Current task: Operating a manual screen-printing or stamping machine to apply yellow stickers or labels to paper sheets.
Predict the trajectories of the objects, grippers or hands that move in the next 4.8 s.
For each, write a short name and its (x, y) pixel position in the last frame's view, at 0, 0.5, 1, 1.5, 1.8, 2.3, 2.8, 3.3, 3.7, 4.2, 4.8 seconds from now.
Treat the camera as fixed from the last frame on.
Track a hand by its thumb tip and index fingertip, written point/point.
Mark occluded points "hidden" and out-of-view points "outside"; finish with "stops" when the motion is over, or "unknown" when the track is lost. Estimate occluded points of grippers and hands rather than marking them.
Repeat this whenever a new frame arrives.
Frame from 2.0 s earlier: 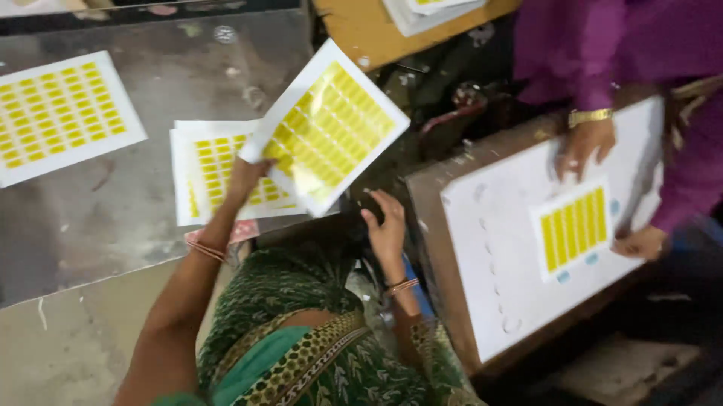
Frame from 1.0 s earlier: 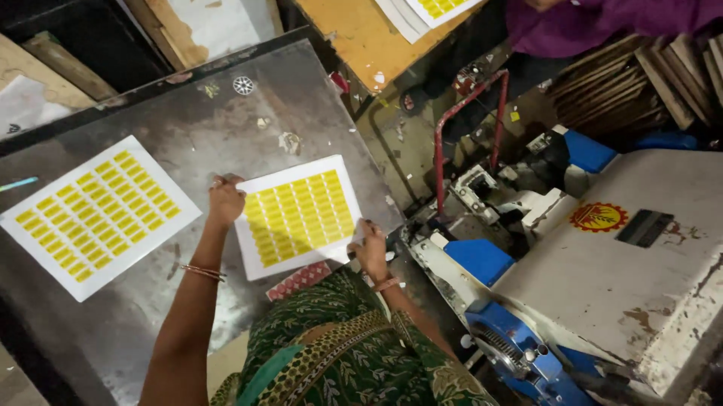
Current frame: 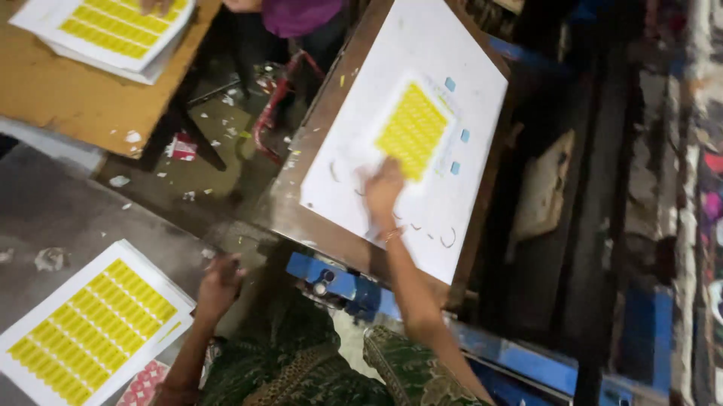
yellow label sheet: (413, 131) (119, 272) (113, 316) (97, 317) (97, 317) (97, 317) (97, 317) (97, 317) hidden hidden hidden
yellow label sheet: outside outside outside outside outside outside outside (69, 307) (154, 280) (135, 291) (96, 300)
yellow label sheet: hidden hidden outside outside outside outside outside hidden hidden hidden (445, 121)
left hand: (242, 264)/(238, 251) (81, 306)/(77, 303) (69, 329)/(49, 333) outside outside outside outside (15, 330)/(7, 312) (121, 339)/(114, 334) (136, 335)/(140, 331) (146, 322)/(153, 319)
right hand: (362, 169)/(388, 158) (215, 257)/(212, 240) (205, 268)/(211, 259) (217, 267)/(220, 255) (212, 269)/(216, 256) (210, 278)/(215, 263) (212, 274)/(217, 261) (210, 268)/(215, 259) (270, 266)/(270, 262) (328, 247)/(327, 239) (425, 147)/(442, 146)

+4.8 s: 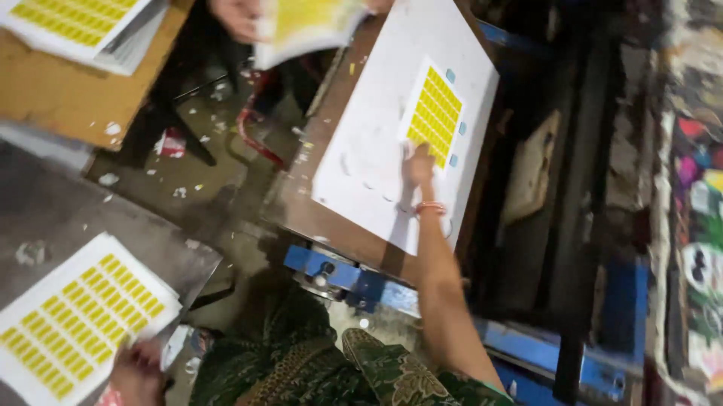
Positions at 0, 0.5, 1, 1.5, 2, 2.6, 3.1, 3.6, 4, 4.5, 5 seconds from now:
yellow label sheet: (434, 116) (83, 189) (49, 328) (86, 307) (60, 326) (60, 326) (60, 326) hidden hidden hidden hidden
yellow label sheet: (311, 25) (311, 25) hidden hidden hidden (336, 142) (128, 232) (86, 346) (102, 339) (30, 327) (30, 327)
left hand: (130, 339)/(137, 335) (111, 259)/(113, 260) (17, 327)/outside (36, 309)/(9, 302) (54, 305)/(30, 300) (209, 264)/(207, 252) (62, 291)/(53, 284) (19, 328)/outside (6, 340)/outside (42, 330)/(26, 337) (92, 313)/(85, 316)
right hand: (414, 142)/(431, 140) (168, 274)/(165, 247) (150, 323)/(130, 280) (152, 311)/(146, 273) (287, 237)/(289, 237) (281, 184)/(304, 161) (179, 259)/(177, 232) (157, 318)/(151, 279) (170, 317)/(157, 286) (352, 216)/(349, 216) (348, 158)/(373, 145)

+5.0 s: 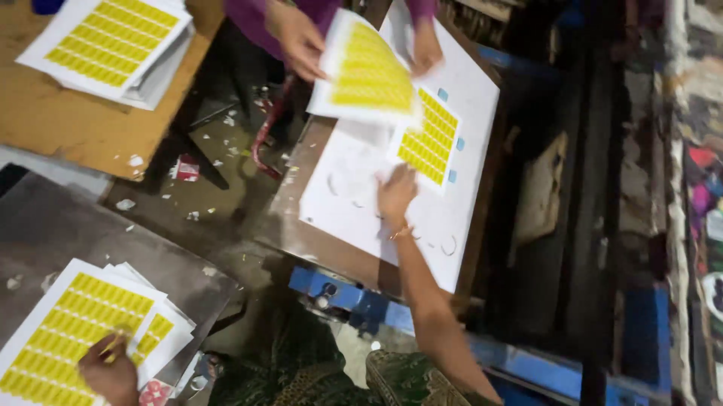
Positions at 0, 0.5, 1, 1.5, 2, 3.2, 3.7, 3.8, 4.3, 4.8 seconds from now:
yellow label sheet: (428, 138) (428, 138) (470, 123) (441, 135) (217, 213) (147, 346) (119, 337) (114, 335) (81, 324) (65, 357)
stack of yellow label sheets: (96, 336) (96, 336) (96, 336) (96, 336) (96, 336) (96, 365) (66, 365) (74, 366) (63, 331) (50, 361)
yellow label sheet: (367, 73) (367, 73) (367, 73) (367, 73) (367, 73) (367, 73) hidden hidden hidden (428, 155)
left hand: (118, 336)/(111, 339) (91, 325)/(83, 324) (4, 396)/outside (12, 379)/(1, 380) (166, 321)/(149, 296) (59, 393)/(55, 390) outside outside (48, 374)/(50, 372) (112, 339)/(100, 341)
right hand: (375, 180)/(399, 168) (257, 256)/(260, 255) (388, 169)/(438, 136) (433, 167)/(436, 168) (188, 275)/(181, 261) (137, 319)/(145, 313) (135, 316)/(137, 287) (136, 317)/(128, 299) (157, 296)/(161, 287) (425, 172)/(430, 168)

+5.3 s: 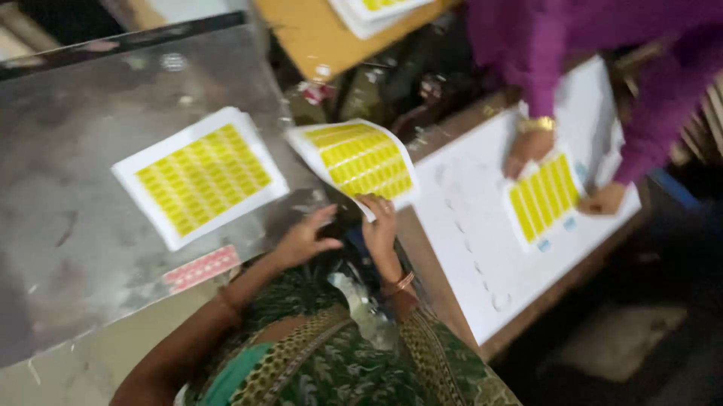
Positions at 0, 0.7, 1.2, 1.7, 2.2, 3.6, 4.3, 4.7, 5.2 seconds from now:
yellow label sheet: (359, 161) (180, 162) (205, 164) (208, 172) (208, 172) (208, 172) hidden hidden hidden
yellow label sheet: (544, 196) (544, 196) (544, 196) (544, 196) (544, 196) (406, 220) (214, 187) (219, 197) (225, 194)
left hand: (335, 238)/(328, 204) (147, 180)/(119, 163) (160, 158)/(152, 146) (265, 199)/(261, 185) (298, 214)/(301, 203) (313, 248)/(311, 196) (160, 192)/(150, 185) (161, 175)/(152, 159) (155, 169)/(158, 160)
right hand: (359, 207)/(356, 197) (274, 211)/(285, 169) (286, 210)/(295, 184) (595, 339)/(585, 328) (421, 225)/(462, 210) (408, 216)/(406, 212) (272, 225)/(283, 182) (272, 223)/(279, 196) (278, 216)/(286, 201)

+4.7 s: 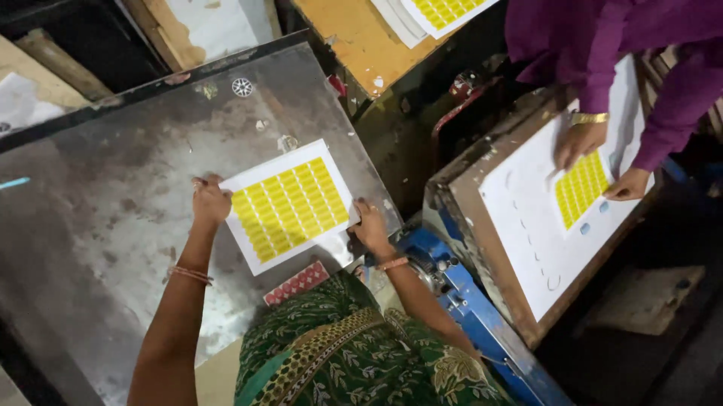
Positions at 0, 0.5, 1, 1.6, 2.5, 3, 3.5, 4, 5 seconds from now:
yellow label sheet: (288, 206) (292, 202) (254, 209) (254, 209) (254, 209) (254, 209) hidden hidden hidden
yellow label sheet: (582, 187) (582, 187) hidden hidden (590, 226) (376, 246) (309, 237) (286, 239) (286, 239)
yellow label sheet: hidden hidden hidden hidden (666, 250) (666, 250) hidden hidden (502, 216)
left hand: (230, 191)/(220, 176) (224, 186)/(225, 176) (357, 211)/(354, 197) (477, 230)/(478, 243) (401, 247)/(399, 246) (295, 219)/(291, 216) (238, 218)/(229, 202) (289, 219)/(283, 204) (382, 263)/(382, 250)
right hand: (351, 228)/(355, 201) (355, 221)/(361, 205) (352, 242)/(351, 218) (490, 288)/(493, 276) (471, 263)/(494, 234) (347, 269)/(344, 246) (362, 255)/(370, 224) (393, 266)/(398, 254) (463, 266)/(492, 233)

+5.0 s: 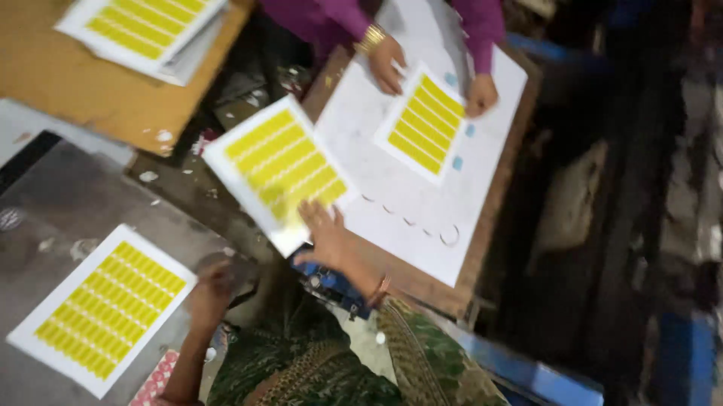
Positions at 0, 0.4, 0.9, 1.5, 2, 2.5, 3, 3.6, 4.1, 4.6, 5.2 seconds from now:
yellow label sheet: (282, 173) (206, 231) (139, 294) (108, 305) (108, 305) (108, 305) (108, 305) hidden hidden hidden hidden
yellow label sheet: (426, 124) (426, 124) (426, 124) (426, 124) (426, 124) (257, 186) (115, 304) (127, 308) (85, 317) stops
yellow label sheet: hidden hidden hidden hidden (295, 10) (295, 10) (295, 10) hidden hidden (468, 161) (225, 211)
left hand: (228, 277)/(224, 263) (169, 272)/(167, 268) (67, 317)/(37, 307) (86, 299)/(68, 287) (236, 286)/(225, 271) (248, 279)/(242, 266) (86, 306)/(92, 305) (75, 323)/(71, 310) (169, 291)/(158, 276) (183, 304)/(175, 290) (190, 275)/(184, 261)
right hand: (303, 240)/(310, 193) (178, 303)/(160, 282) (203, 294)/(194, 255) (237, 280)/(235, 263) (567, 186)/(554, 183) (293, 253)/(280, 216) (158, 318)/(147, 295) (212, 292)/(203, 265) (298, 269)/(299, 268) (444, 182)/(461, 181) (190, 295)/(169, 279)

